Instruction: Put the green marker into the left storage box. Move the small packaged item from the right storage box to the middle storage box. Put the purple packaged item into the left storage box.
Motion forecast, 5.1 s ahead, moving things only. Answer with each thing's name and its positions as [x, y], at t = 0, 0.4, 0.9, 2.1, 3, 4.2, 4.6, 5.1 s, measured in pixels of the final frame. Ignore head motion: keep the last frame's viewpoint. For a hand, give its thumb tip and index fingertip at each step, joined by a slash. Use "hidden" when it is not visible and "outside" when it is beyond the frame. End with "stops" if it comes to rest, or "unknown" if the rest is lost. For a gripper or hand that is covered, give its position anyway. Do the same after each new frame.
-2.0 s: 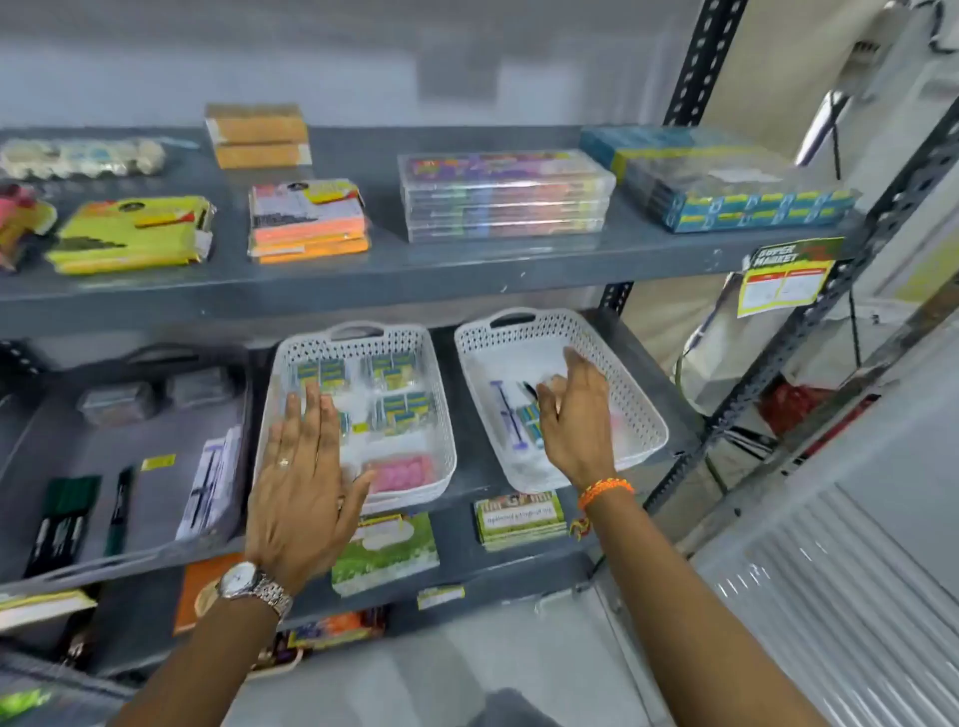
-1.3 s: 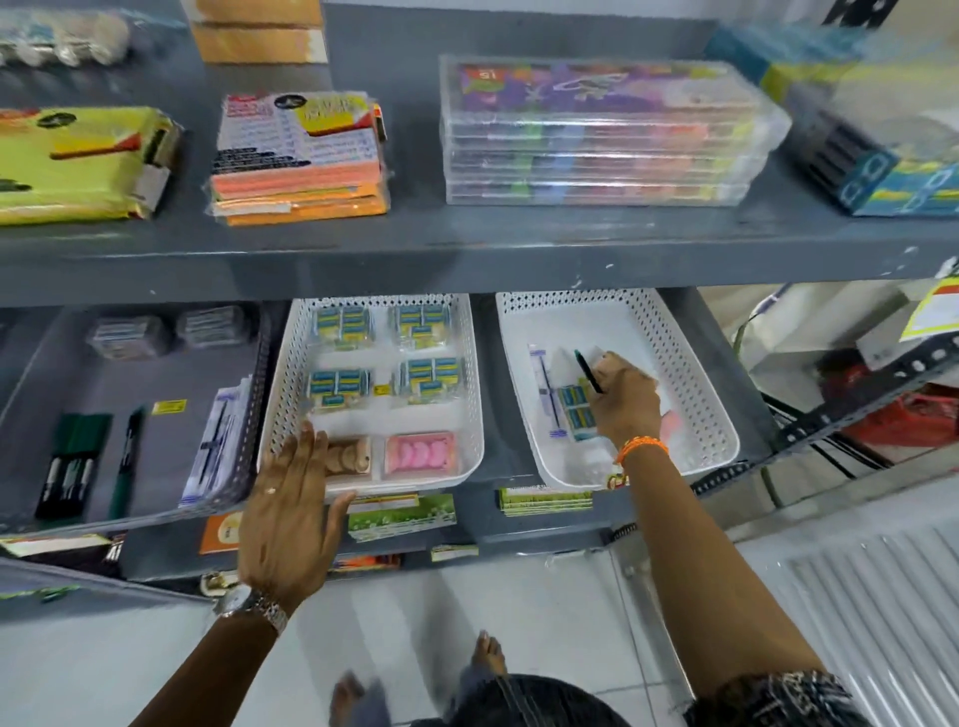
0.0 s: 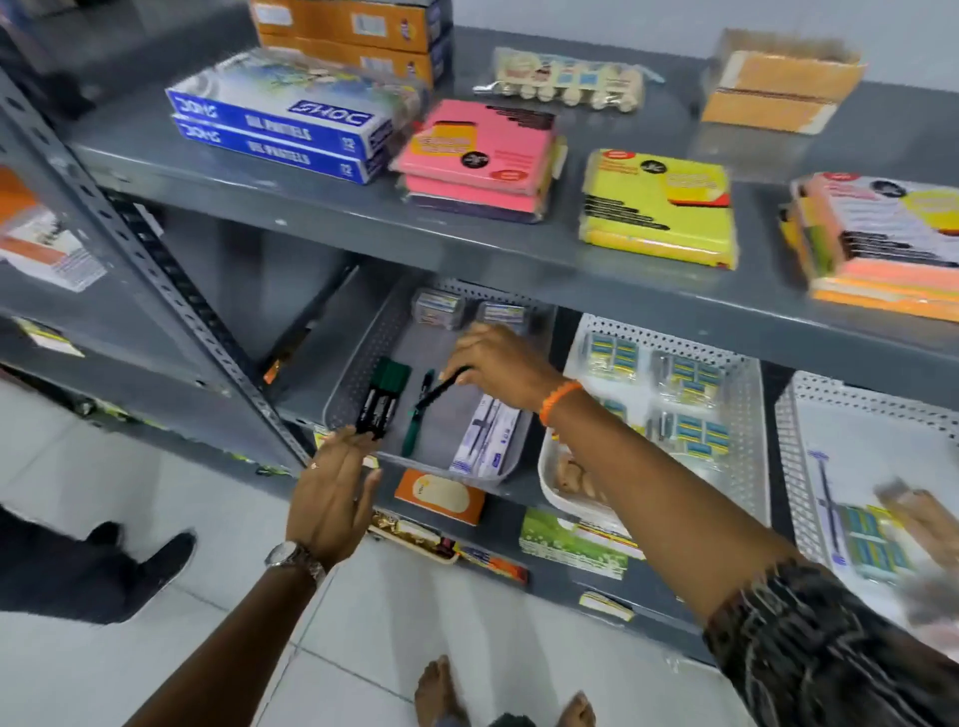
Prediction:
green marker with black barrel: [437, 391] [397, 417] [403, 404] stops
small clear pack of blue-green erasers: [872, 543] [872, 543] [872, 543] [866, 531] [734, 415] [594, 408] stops
long purple and white packet: [829, 507] [829, 507] [829, 507] [829, 507] [829, 507] [829, 507] [825, 496] [885, 486]
left hand: [372, 467]/[372, 447] [373, 469]/[374, 448] [433, 474]/[439, 447] [501, 484]/[499, 442] stops
right hand: [457, 380]/[449, 379] [408, 403]/[395, 403] [484, 342]/[471, 343] [868, 553]/[895, 554] [735, 453]/[749, 401] [862, 493]/[869, 508] [803, 493]/[845, 507] [876, 478]/[892, 487]

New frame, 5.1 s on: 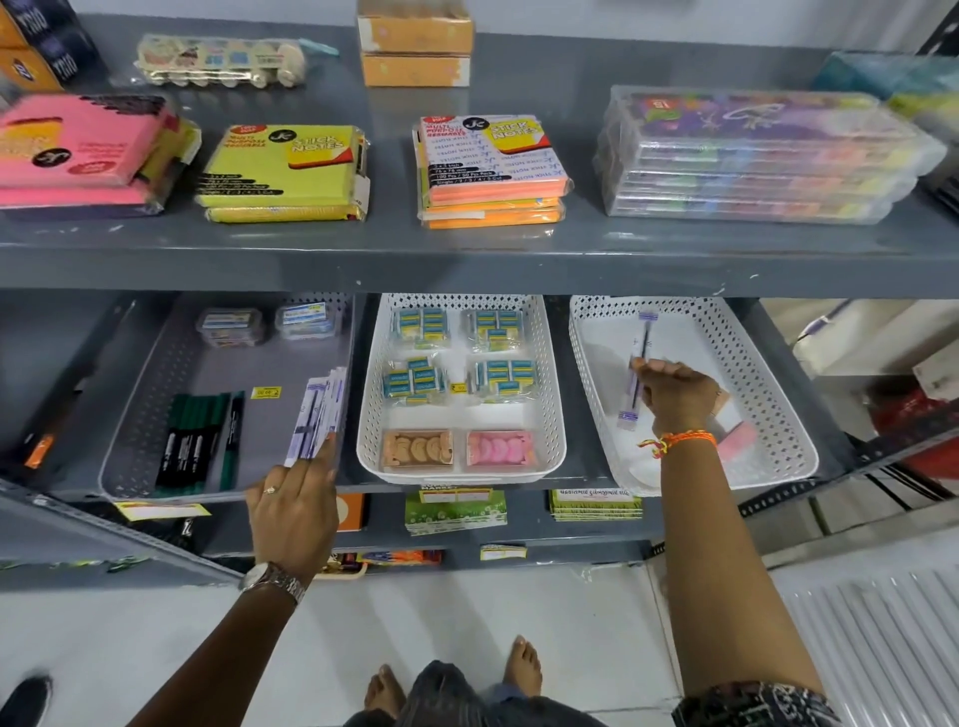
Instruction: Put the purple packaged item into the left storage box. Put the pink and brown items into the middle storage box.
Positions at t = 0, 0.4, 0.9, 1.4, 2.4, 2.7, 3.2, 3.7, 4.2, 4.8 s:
long purple and white packet: [638, 369] [623, 354] [299, 393] [266, 424] [290, 416] stops
clear box of brown items: [721, 399] [721, 399] [721, 399] [721, 399] [721, 399] [708, 389] [639, 386] [615, 363] [425, 421] [416, 433]
left hand: [325, 475]/[322, 441] [326, 477]/[324, 442] [243, 503]/[229, 477] [240, 507]/[233, 485] [348, 494]/[328, 444] [345, 494]/[326, 444] [344, 497]/[324, 446] [342, 499]/[324, 448] [337, 502]/[323, 449] [334, 502]/[322, 447]
right hand: [634, 365]/[643, 368] [621, 344]/[623, 341] [323, 392]/[337, 374] [301, 411]/[303, 395] [632, 385]/[656, 365] [656, 392]/[679, 383] [641, 412]/[656, 407] [610, 395]/[635, 357] [449, 448]/[434, 408] [487, 421]/[477, 369]

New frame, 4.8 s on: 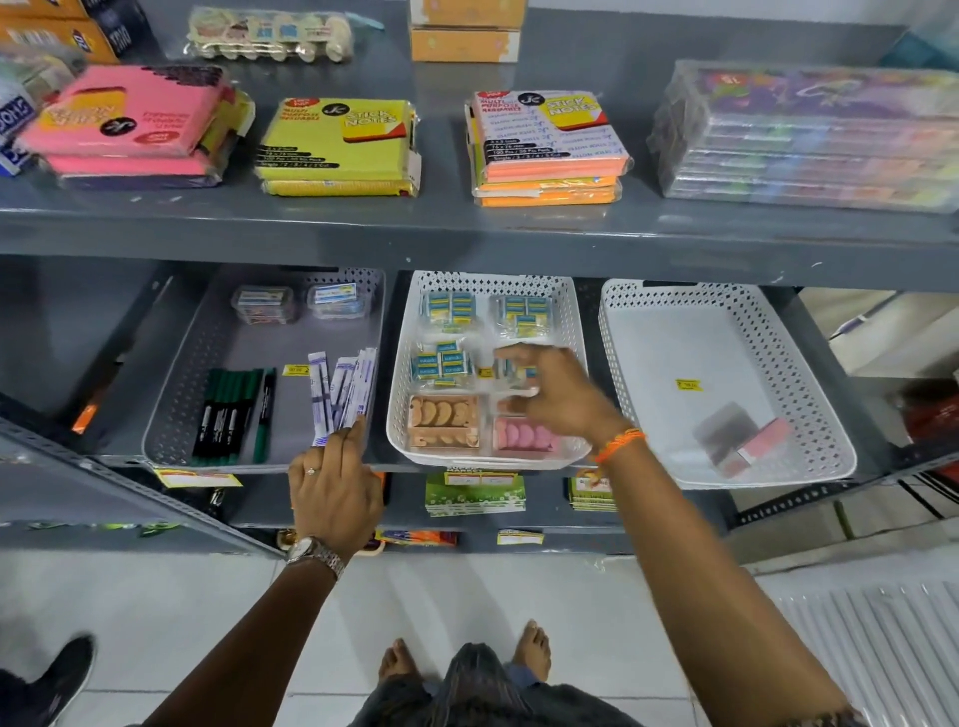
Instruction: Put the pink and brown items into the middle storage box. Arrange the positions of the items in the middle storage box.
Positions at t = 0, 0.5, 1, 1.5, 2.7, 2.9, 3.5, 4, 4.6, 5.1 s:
clear box of brown items: [444, 414] [444, 414] [444, 414] [444, 414] [444, 414] [449, 417] [463, 426] [464, 427] [445, 427] [445, 427]
clear box of pink items: [754, 447] [754, 447] [714, 433] [644, 379] [522, 426] [520, 428] [518, 430] [516, 429] [531, 426] [531, 426]
left hand: [362, 480]/[351, 425] [367, 474]/[350, 427] [380, 475]/[352, 429] [379, 474]/[353, 427] [381, 457]/[350, 402] [444, 407]/[441, 362] [450, 451]/[461, 422] [452, 452]/[466, 419] [454, 398]/[448, 335] [439, 397]/[449, 350]
right hand: [516, 407]/[508, 354] [811, 451]/[738, 431] [718, 429]/[705, 417] [654, 372]/[642, 360] [543, 453]/[528, 422] [538, 454]/[519, 405] [536, 451]/[526, 427] [539, 458]/[521, 426] [534, 404]/[529, 342] [546, 396]/[536, 361]

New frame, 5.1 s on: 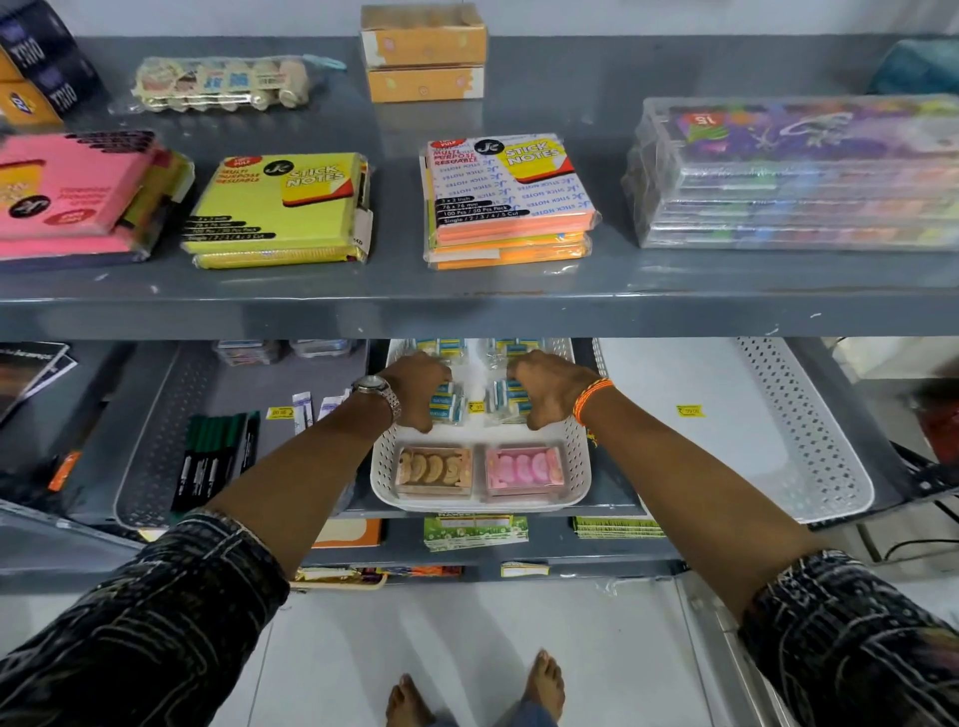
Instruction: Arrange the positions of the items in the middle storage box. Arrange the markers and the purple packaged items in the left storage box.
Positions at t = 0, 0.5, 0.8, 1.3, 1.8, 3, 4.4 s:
long purple and white packet: [303, 411] [303, 411] [303, 411] [303, 411] [317, 446] [224, 472] [224, 472]
slim green marker pen: [249, 444] [249, 444] [249, 444] [249, 444] hidden [255, 468] [241, 439]
bunch of purple and white packets: [333, 405] [333, 405] [333, 405] [333, 405] [336, 446] [260, 465] [260, 465]
left hand: [428, 436]/[438, 384] [432, 430]/[441, 379] [431, 432]/[437, 385] [431, 432]/[435, 386] [337, 444]/[325, 396] [157, 491]/[131, 430] [237, 492]/[229, 455]
right hand: [540, 431]/[528, 394] [537, 430]/[524, 392] [536, 429]/[521, 392] [530, 432]/[517, 396] [458, 379]/[466, 337] [255, 444]/[236, 428] [255, 436]/[251, 411]

